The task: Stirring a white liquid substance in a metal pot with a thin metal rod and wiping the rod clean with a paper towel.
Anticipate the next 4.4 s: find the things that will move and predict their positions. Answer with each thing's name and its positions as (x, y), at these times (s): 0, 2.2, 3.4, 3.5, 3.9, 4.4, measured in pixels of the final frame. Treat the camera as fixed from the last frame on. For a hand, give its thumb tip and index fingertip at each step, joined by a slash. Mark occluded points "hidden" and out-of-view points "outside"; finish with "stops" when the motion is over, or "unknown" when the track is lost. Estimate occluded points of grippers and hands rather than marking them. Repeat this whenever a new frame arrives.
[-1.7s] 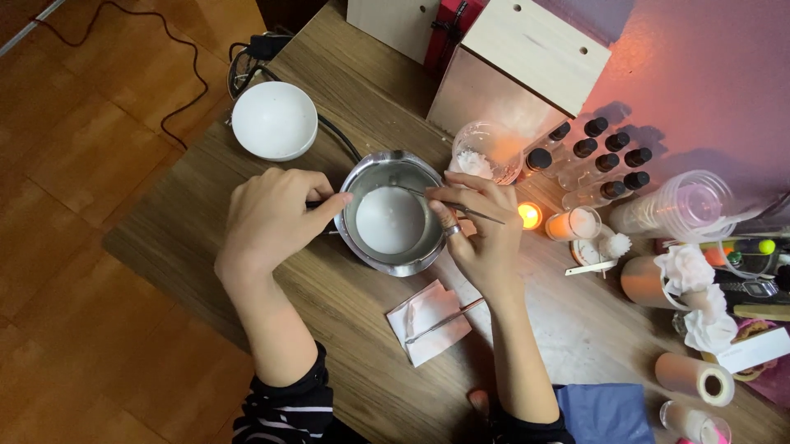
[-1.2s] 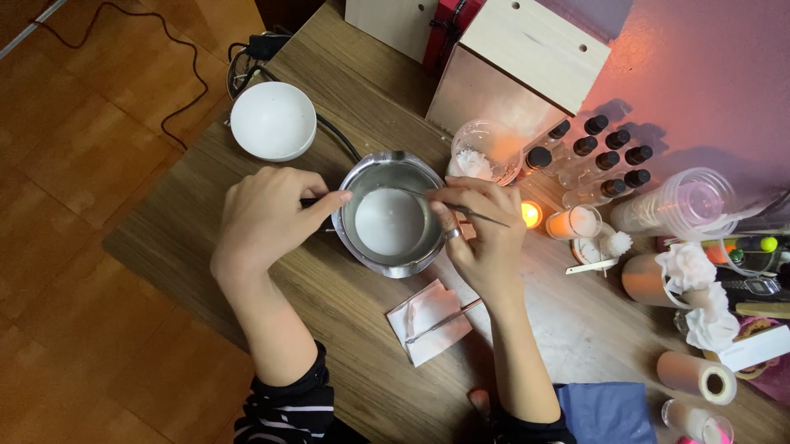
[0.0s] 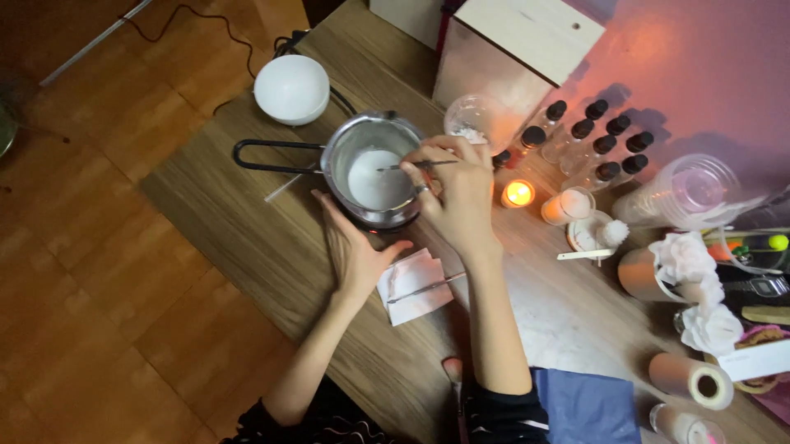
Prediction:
thin metal stirring rod with flat tip: (417, 165) (413, 172) (466, 160) (472, 161) (412, 170) (407, 174)
right hand: (403, 164)/(409, 166) (408, 167)/(405, 179) (528, 159)/(495, 167) (518, 156)/(489, 164) (418, 158)/(408, 181) (406, 166)/(404, 187)

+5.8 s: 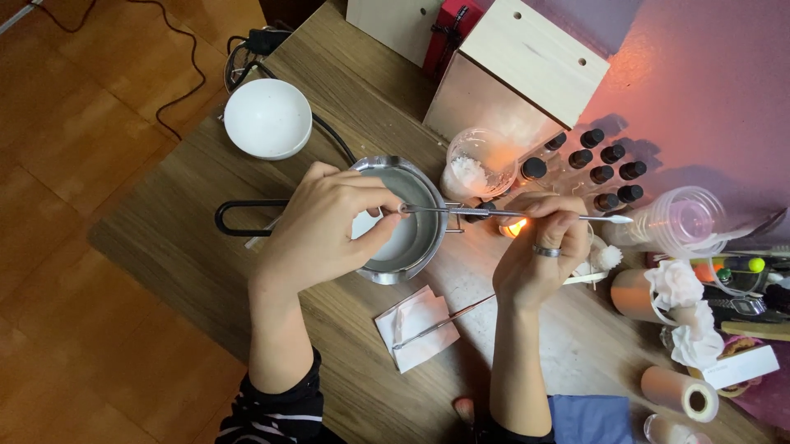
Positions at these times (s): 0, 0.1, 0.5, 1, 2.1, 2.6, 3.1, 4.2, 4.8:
thin metal stirring rod with flat tip: (512, 215) (513, 216) (530, 222) (489, 218) (452, 238) (457, 233) (460, 232) (458, 245) (457, 249)
left hand: (399, 211)/(392, 227) (400, 211)/(394, 226) (391, 207)/(380, 227) (396, 221)/(385, 239) (402, 225)/(401, 241) (410, 225)/(413, 229) (410, 222)/(410, 228) (406, 222)/(405, 237) (404, 223)/(400, 242)
right hand: (570, 215)/(532, 215) (570, 217)/(533, 216) (591, 224)/(546, 225) (496, 212)/(473, 218) (419, 228)/(415, 225) (421, 224)/(423, 223) (422, 219)/(427, 216) (414, 231)/(418, 222) (412, 229)/(415, 227)

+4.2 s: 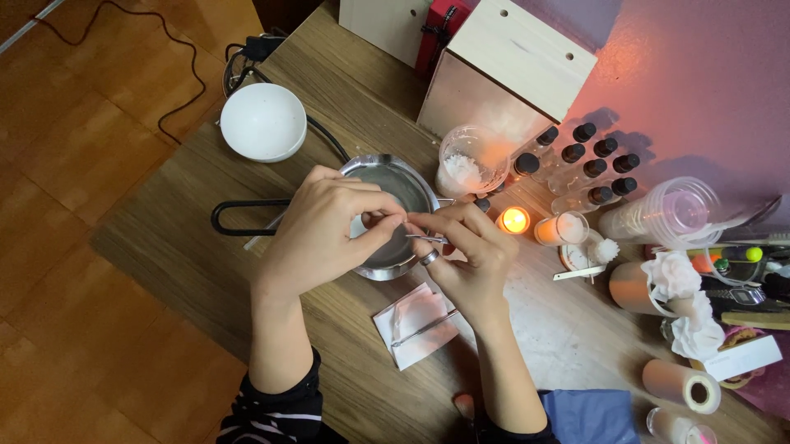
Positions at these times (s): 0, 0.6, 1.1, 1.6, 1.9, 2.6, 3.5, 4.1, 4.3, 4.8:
thin metal stirring rod with flat tip: (449, 242) (449, 246) (441, 240) (452, 234) (443, 237) (473, 237) (419, 214) stops
left hand: (397, 220)/(397, 235) (395, 221)/(391, 240) (374, 201)/(370, 219) (360, 209)/(367, 216) (357, 211)/(366, 216) (360, 210)/(366, 216) (312, 191)/(298, 213) (309, 203)/(311, 212) stops
right hand: (406, 229)/(409, 219) (404, 227)/(407, 224) (408, 226)/(402, 216) (416, 219)/(414, 217) (408, 228)/(412, 227) (454, 227)/(454, 229) (427, 214)/(413, 221) (426, 207)/(420, 209) stops

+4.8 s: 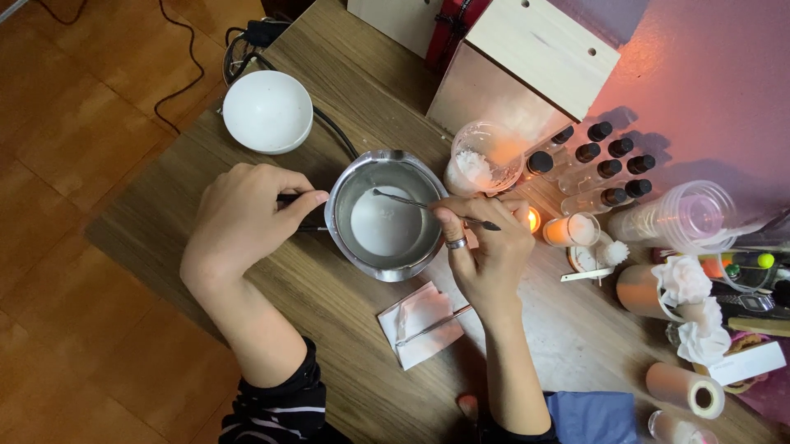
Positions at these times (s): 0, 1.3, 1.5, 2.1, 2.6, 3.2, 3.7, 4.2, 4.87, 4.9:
thin metal stirring rod with flat tip: (434, 208) (464, 220) (463, 231) (440, 237) (426, 234) (436, 220) (436, 215) (436, 216) (429, 249) (426, 250)
right hand: (436, 206)/(432, 207) (466, 217)/(458, 221) (462, 227)/(456, 234) (435, 233)/(435, 242) (424, 238)/(424, 245) (437, 220)/(434, 226) (434, 219)/(431, 222) (431, 221)/(431, 223) (429, 252)/(427, 259) (422, 253)/(422, 261)

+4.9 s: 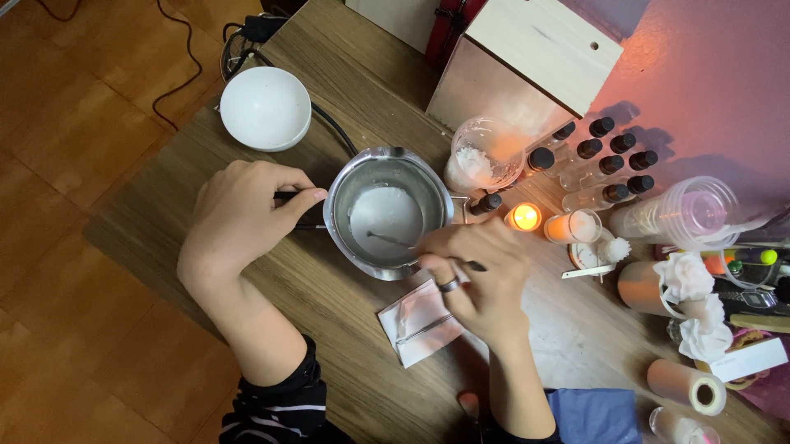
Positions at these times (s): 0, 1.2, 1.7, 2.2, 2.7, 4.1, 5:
thin metal stirring rod with flat tip: (425, 249) (417, 228) (446, 216) (443, 250) (439, 247) (440, 230) (433, 225)
left hand: (313, 194)/(319, 204) (313, 194)/(316, 206) (314, 193)/(317, 205) (314, 193)/(319, 204) (316, 193)/(319, 204) (317, 194)/(314, 190) (324, 233)/(311, 207)
right hand: (421, 252)/(422, 259) (412, 235)/(412, 237) (440, 220)/(441, 221) (436, 248)/(438, 255) (429, 246)/(432, 252) (434, 232)/(432, 236) (438, 224)/(429, 234)

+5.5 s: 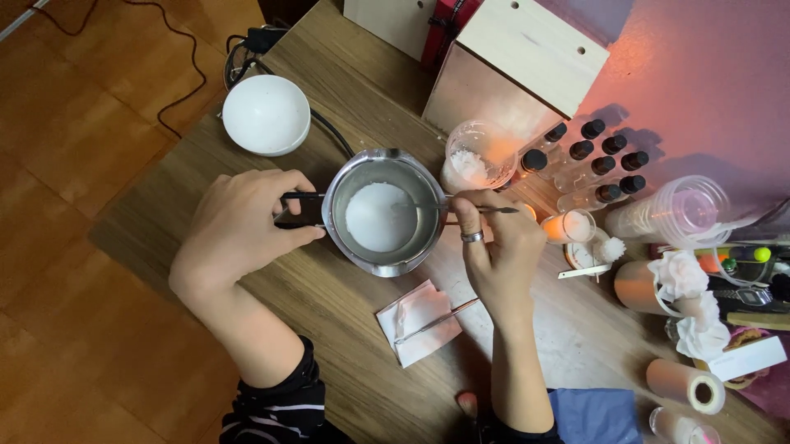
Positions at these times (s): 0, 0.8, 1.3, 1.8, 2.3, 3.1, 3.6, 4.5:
thin metal stirring rod with flat tip: (452, 208) (454, 219) (415, 249) (416, 241) (430, 230) (419, 236) (427, 223) (445, 240)
right hand: (463, 200)/(452, 207) (445, 214)/(457, 224) (409, 252)/(422, 260) (410, 246)/(414, 248) (429, 228)/(429, 239) (426, 232)/(421, 246) (432, 226)/(422, 230) (447, 236)/(452, 252)

